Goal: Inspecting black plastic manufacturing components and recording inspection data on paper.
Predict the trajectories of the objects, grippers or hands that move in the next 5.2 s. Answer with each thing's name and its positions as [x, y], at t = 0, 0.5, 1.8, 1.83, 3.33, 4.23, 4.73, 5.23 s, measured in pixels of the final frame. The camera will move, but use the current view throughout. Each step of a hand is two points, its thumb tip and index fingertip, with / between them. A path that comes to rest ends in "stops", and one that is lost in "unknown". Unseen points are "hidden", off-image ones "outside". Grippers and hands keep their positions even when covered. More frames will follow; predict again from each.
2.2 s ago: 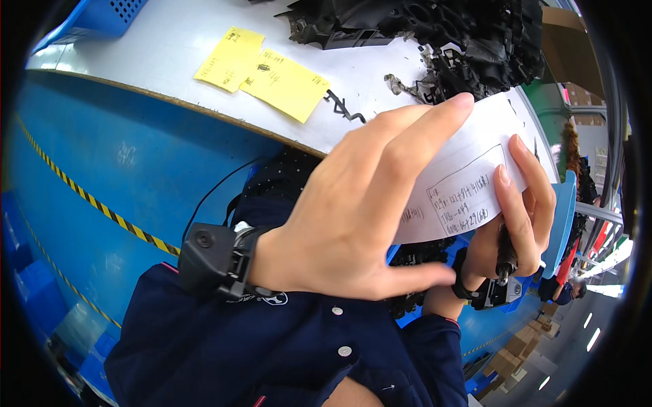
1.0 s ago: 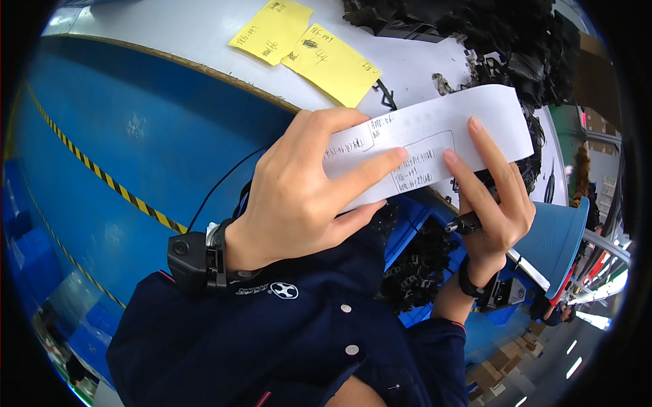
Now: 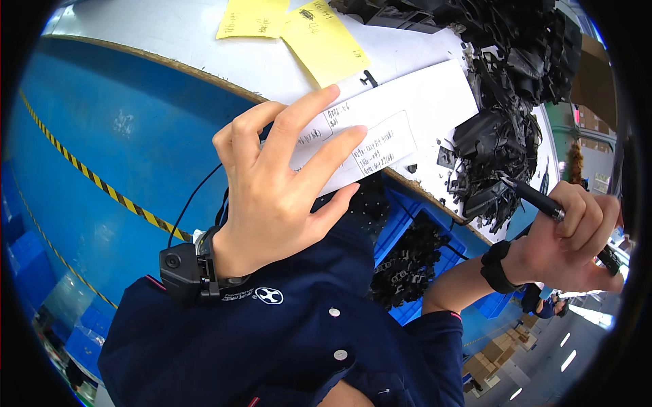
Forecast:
folded white paper with handwriting: [372, 130] [374, 133] [367, 132] [367, 132] [353, 121] stops
black and clear pen: [565, 218] [543, 188] [459, 164] [459, 164] [459, 159] [422, 146] [411, 144] [440, 147]
left hand: [331, 184]/[349, 139] [338, 180]/[372, 158] [330, 182]/[333, 179] [330, 183]/[331, 182] [315, 175]/[317, 178] [317, 179]/[315, 181] [313, 178]/[314, 184] [332, 206]/[367, 177]

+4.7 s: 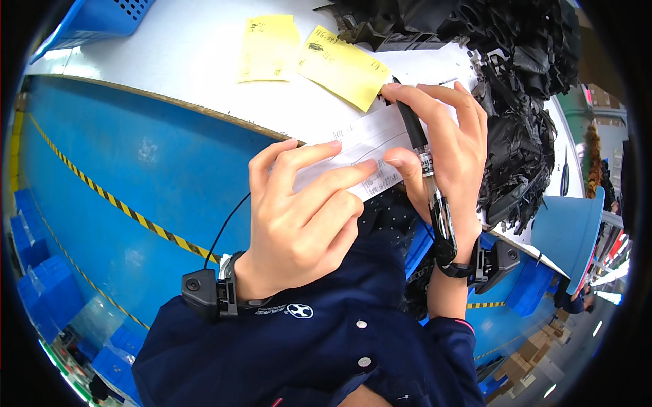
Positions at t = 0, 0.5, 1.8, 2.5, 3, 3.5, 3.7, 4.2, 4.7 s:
folded white paper with handwriting: [371, 147] [370, 145] [351, 154] [360, 148] [358, 155] [357, 150] [354, 149] [364, 145] [368, 152]
black and clear pen: [427, 166] [455, 165] [427, 181] [421, 195] [441, 184] [441, 178] [437, 178] [510, 197] [484, 171]
left hand: [340, 205]/[342, 211] [360, 228]/[390, 200] [353, 217]/[373, 185] [357, 211]/[379, 173] [370, 227]/[395, 190] [364, 224]/[393, 189] [360, 223]/[398, 191] [368, 219]/[403, 184] [372, 211]/[394, 191]
right hand: [372, 155]/[402, 91] [415, 126]/[428, 89] [403, 145]/[412, 119] [410, 148]/[423, 116] [415, 151]/[416, 121] [415, 146]/[416, 113] [413, 149]/[414, 116] [525, 170]/[461, 148] [470, 163]/[447, 173]

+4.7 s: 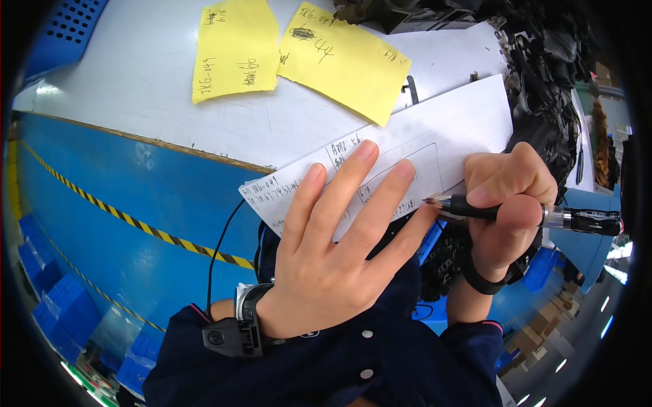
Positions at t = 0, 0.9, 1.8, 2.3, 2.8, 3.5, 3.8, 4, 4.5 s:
left hand: [389, 234]/[415, 211] [390, 230]/[414, 208] [390, 225]/[414, 205] [388, 226]/[414, 208] [388, 221]/[412, 206] stops
right hand: [532, 225]/[483, 198] [466, 170]/[496, 203] [455, 167]/[495, 205] [462, 173]/[493, 207] [467, 169]/[489, 201] [466, 173]/[487, 201] [472, 170]/[493, 199] [466, 163]/[501, 201] [471, 162]/[489, 192]

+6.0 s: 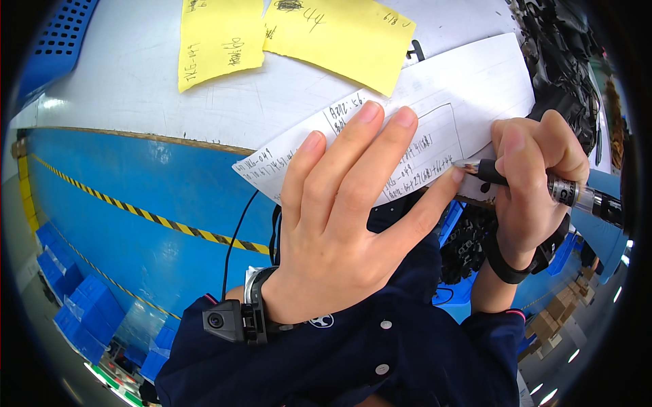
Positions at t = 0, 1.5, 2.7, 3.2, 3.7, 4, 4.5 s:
folded white paper with handwriting: [389, 130] [398, 139] [391, 134] [374, 136] stops
black and clear pen: [552, 187] [608, 232] [583, 182] [559, 169] [564, 165] [578, 156] [578, 155]
left hand: [395, 207]/[442, 175] [446, 323]/[507, 276] [402, 236]/[445, 182] [399, 237]/[435, 188] [395, 235]/[435, 189] stops

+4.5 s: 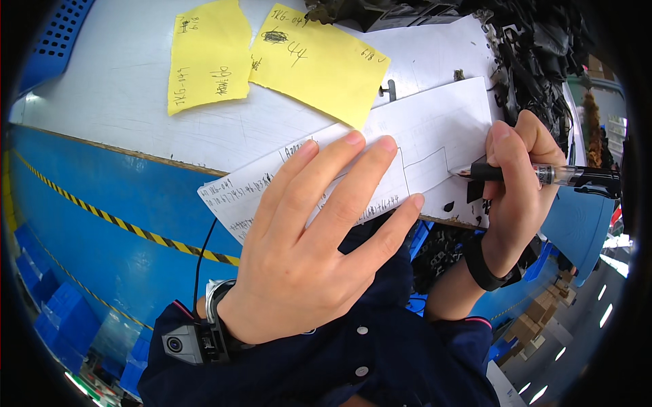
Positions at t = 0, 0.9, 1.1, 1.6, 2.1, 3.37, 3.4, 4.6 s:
black and clear pen: [542, 174] [519, 197] stops
left hand: [361, 251]/[405, 209] [367, 253]/[397, 209] [369, 250]/[398, 209] [371, 239]/[395, 195] [371, 228]/[401, 193] [372, 224]/[404, 191] [372, 224]/[404, 192] [378, 228]/[407, 190]
right hand: [497, 120]/[513, 170] [538, 221]/[493, 177] [478, 140]/[495, 188] [463, 148]/[494, 198] [463, 155]/[499, 200] [469, 141]/[502, 192] [469, 141]/[502, 193] [494, 145]/[511, 189]

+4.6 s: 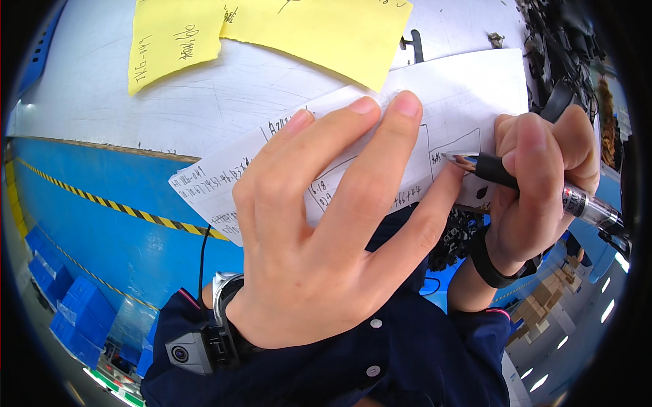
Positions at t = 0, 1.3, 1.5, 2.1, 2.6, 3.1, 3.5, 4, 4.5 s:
left hand: [393, 215]/[430, 171] [395, 217]/[441, 168] [391, 209]/[441, 167] [410, 192]/[446, 169] [412, 194]/[449, 167] [407, 193]/[449, 165] [411, 193]/[450, 168] [408, 191]/[450, 166] [410, 188]/[457, 170]
right hand: [535, 122]/[549, 177] [547, 126]/[555, 176] [546, 127]/[554, 176] [550, 123]/[553, 174] [551, 128]/[556, 176] [551, 128]/[557, 174] [551, 130]/[556, 175] [552, 131]/[552, 170] [550, 141]/[542, 168]

